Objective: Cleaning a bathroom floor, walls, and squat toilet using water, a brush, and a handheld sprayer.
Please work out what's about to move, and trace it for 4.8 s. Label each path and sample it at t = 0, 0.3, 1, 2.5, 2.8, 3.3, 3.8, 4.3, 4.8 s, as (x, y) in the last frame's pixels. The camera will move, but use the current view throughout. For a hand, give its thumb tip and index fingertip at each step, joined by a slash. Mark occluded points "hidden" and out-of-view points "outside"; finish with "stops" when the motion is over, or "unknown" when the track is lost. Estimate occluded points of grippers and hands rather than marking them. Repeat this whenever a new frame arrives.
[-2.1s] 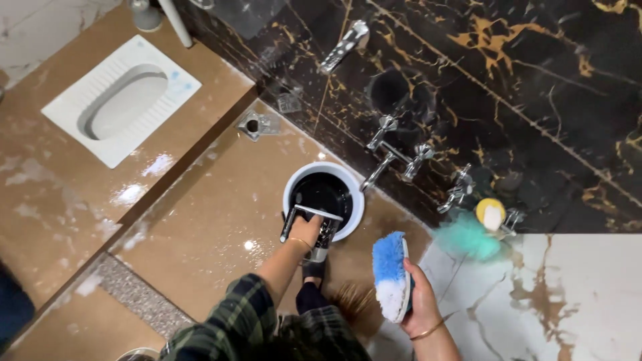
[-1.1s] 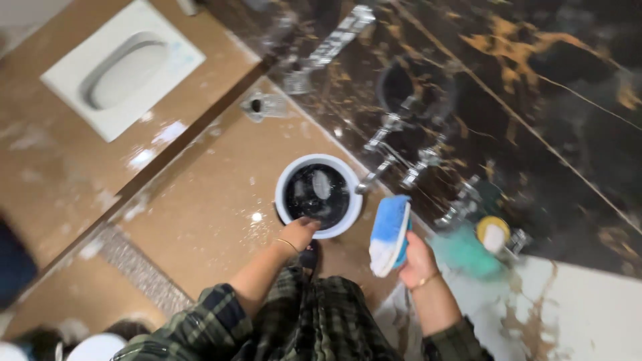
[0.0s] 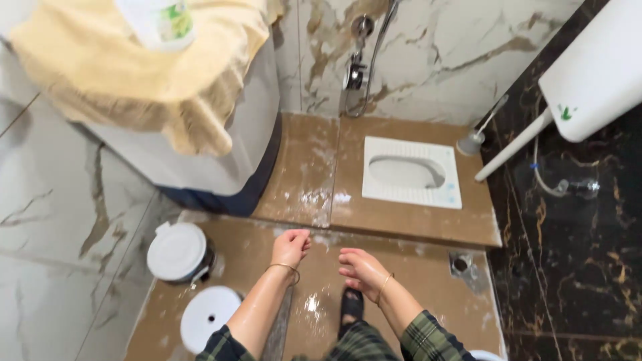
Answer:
chrome handheld sprayer: (392, 6) (392, 6) (392, 6) (388, 72) (377, 51) (376, 60) (394, 59) (410, 10) outside
chrome tap handle: (359, 45) (359, 45) (359, 45) (360, 81) (359, 80) (359, 78) (363, 74) (366, 27) (366, 27)
left hand: (305, 230)/(308, 233) (340, 139)/(338, 150) (353, 83)/(352, 89) (361, 93)/(358, 94) (362, 92)/(357, 92) (363, 90)/(358, 91) (364, 90)/(355, 91) (361, 41)/(365, 43) outside
right hand: (343, 257)/(341, 251) (359, 156)/(355, 154) (383, 54)/(386, 54) (379, 95)/(381, 97) (371, 75)/(373, 70) (369, 83)/(369, 83) (386, 86)/(389, 87) (397, 52)/(403, 46) outside

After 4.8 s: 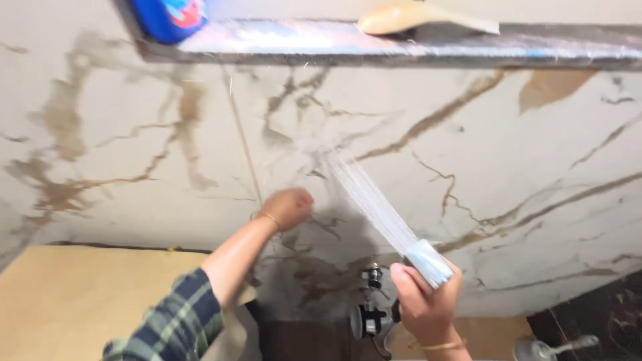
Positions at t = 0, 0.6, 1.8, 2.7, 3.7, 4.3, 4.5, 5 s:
chrome handheld sprayer: (426, 266) (475, 193) outside outside outside outside outside (535, 262)
left hand: (309, 208)/(309, 205) (342, 189)/(392, 155) (531, 234)/(560, 224) outside outside (576, 236)/(588, 228) (541, 243)/(540, 240) (409, 268)/(410, 272)
right hand: (395, 268)/(399, 274) (441, 192)/(448, 214) outside outside outside outside (622, 309)/(635, 327) (502, 270)/(508, 279)

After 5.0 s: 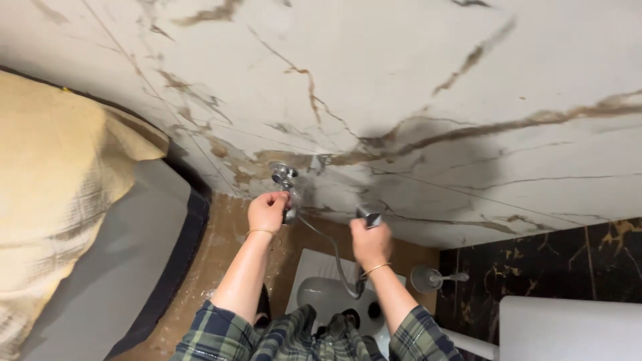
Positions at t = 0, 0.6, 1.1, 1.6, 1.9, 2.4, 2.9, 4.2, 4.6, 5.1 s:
chrome handheld sprayer: (369, 218) (247, 163) (122, 175) (58, 185) (63, 184) (120, 184) (188, 188) (202, 195) (217, 193) (234, 189)
left hand: (285, 194)/(287, 198) (228, 202)/(230, 181) (139, 175)/(138, 176) (73, 180)/(79, 199) (75, 179)/(80, 197) (128, 185)/(128, 201) (193, 200)/(188, 208) (209, 204)/(205, 215) (223, 202)/(218, 212) (242, 195)/(238, 206)
right hand: (356, 218)/(361, 228) (230, 167)/(238, 173) (210, 152)/(203, 159) (169, 100)/(169, 106) (116, 72)/(113, 80) (211, 150)/(211, 157) (289, 207)/(285, 208) (304, 236)/(298, 234) (310, 235)/(304, 231) (297, 199)/(296, 199)

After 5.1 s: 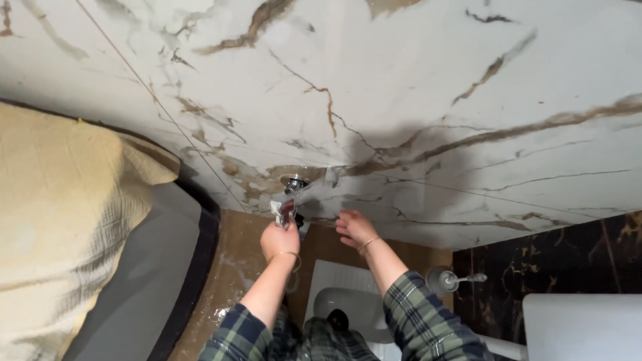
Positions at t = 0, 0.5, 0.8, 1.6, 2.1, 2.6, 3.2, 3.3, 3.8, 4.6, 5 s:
chrome handheld sprayer: (283, 212) (286, 195) (296, 190) (396, 206) outside outside outside outside outside outside outside
left hand: (292, 217)/(288, 228) (293, 203)/(284, 214) (299, 199)/(292, 205) (399, 221)/(390, 223) (560, 293)/(556, 269) outside outside outside outside outside outside
right hand: (342, 215)/(339, 215) (344, 183)/(338, 193) (344, 191)/(348, 198) (370, 237)/(381, 225) (557, 353)/(545, 352) outside outside outside outside outside outside

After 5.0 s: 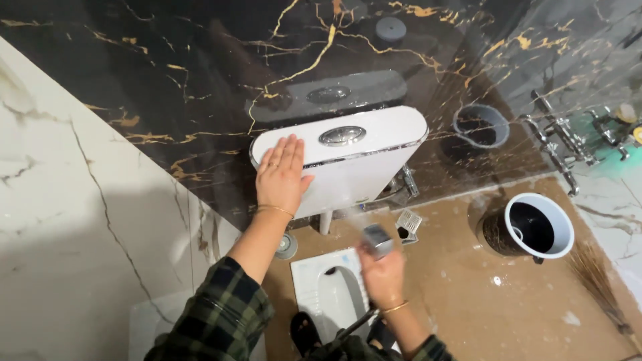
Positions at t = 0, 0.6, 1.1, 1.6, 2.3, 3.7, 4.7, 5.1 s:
chrome handheld sprayer: (376, 241) (478, 257) (495, 268) (433, 246) (316, 264) (360, 346) (315, 335) (275, 352)
left hand: (310, 177)/(299, 140) (397, 163)/(410, 146) (404, 175)/(431, 146) (418, 248)/(413, 222) (311, 319)/(287, 296) outside/(332, 346) (295, 358)/(293, 346) outside
right hand: (360, 245)/(362, 253) (453, 247)/(450, 255) (467, 254)/(456, 266) (403, 246)/(397, 246) (312, 266)/(305, 281) (258, 271)/(257, 284) (192, 223)/(136, 224) outside

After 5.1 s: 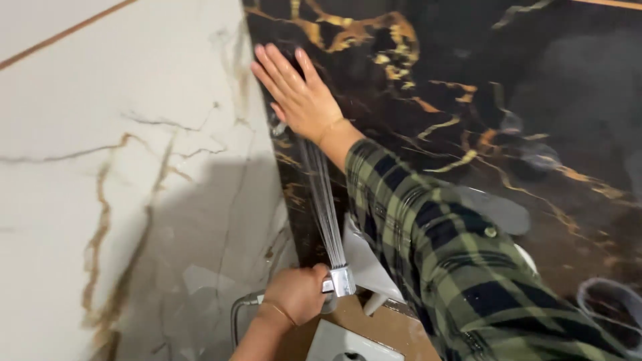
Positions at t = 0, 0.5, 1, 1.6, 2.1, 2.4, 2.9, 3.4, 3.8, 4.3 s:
chrome handheld sprayer: (339, 282) (321, 303) (402, 305) (403, 279) (342, 311) (318, 327) outside outside outside (307, 353)
white toilet brush: (308, 270) (308, 270) (308, 270) (308, 270) (308, 270) (308, 270) (308, 270) (308, 270) (308, 270) (303, 282)
left hand: (319, 289)/(319, 283) (306, 312)/(306, 303) (383, 309)/(386, 304) (423, 302)/(411, 304) (362, 308)/(354, 320) (337, 324)/(332, 339) outside outside outside (313, 358)/outside
right hand: (273, 105)/(256, 60) (301, 208)/(297, 191) (412, 214)/(427, 196) (408, 225)/(417, 200) (404, 225)/(412, 195) (429, 240)/(420, 208) (431, 344)/(422, 327) outside/(391, 353) (338, 290)/(332, 272) (309, 264)/(311, 260)

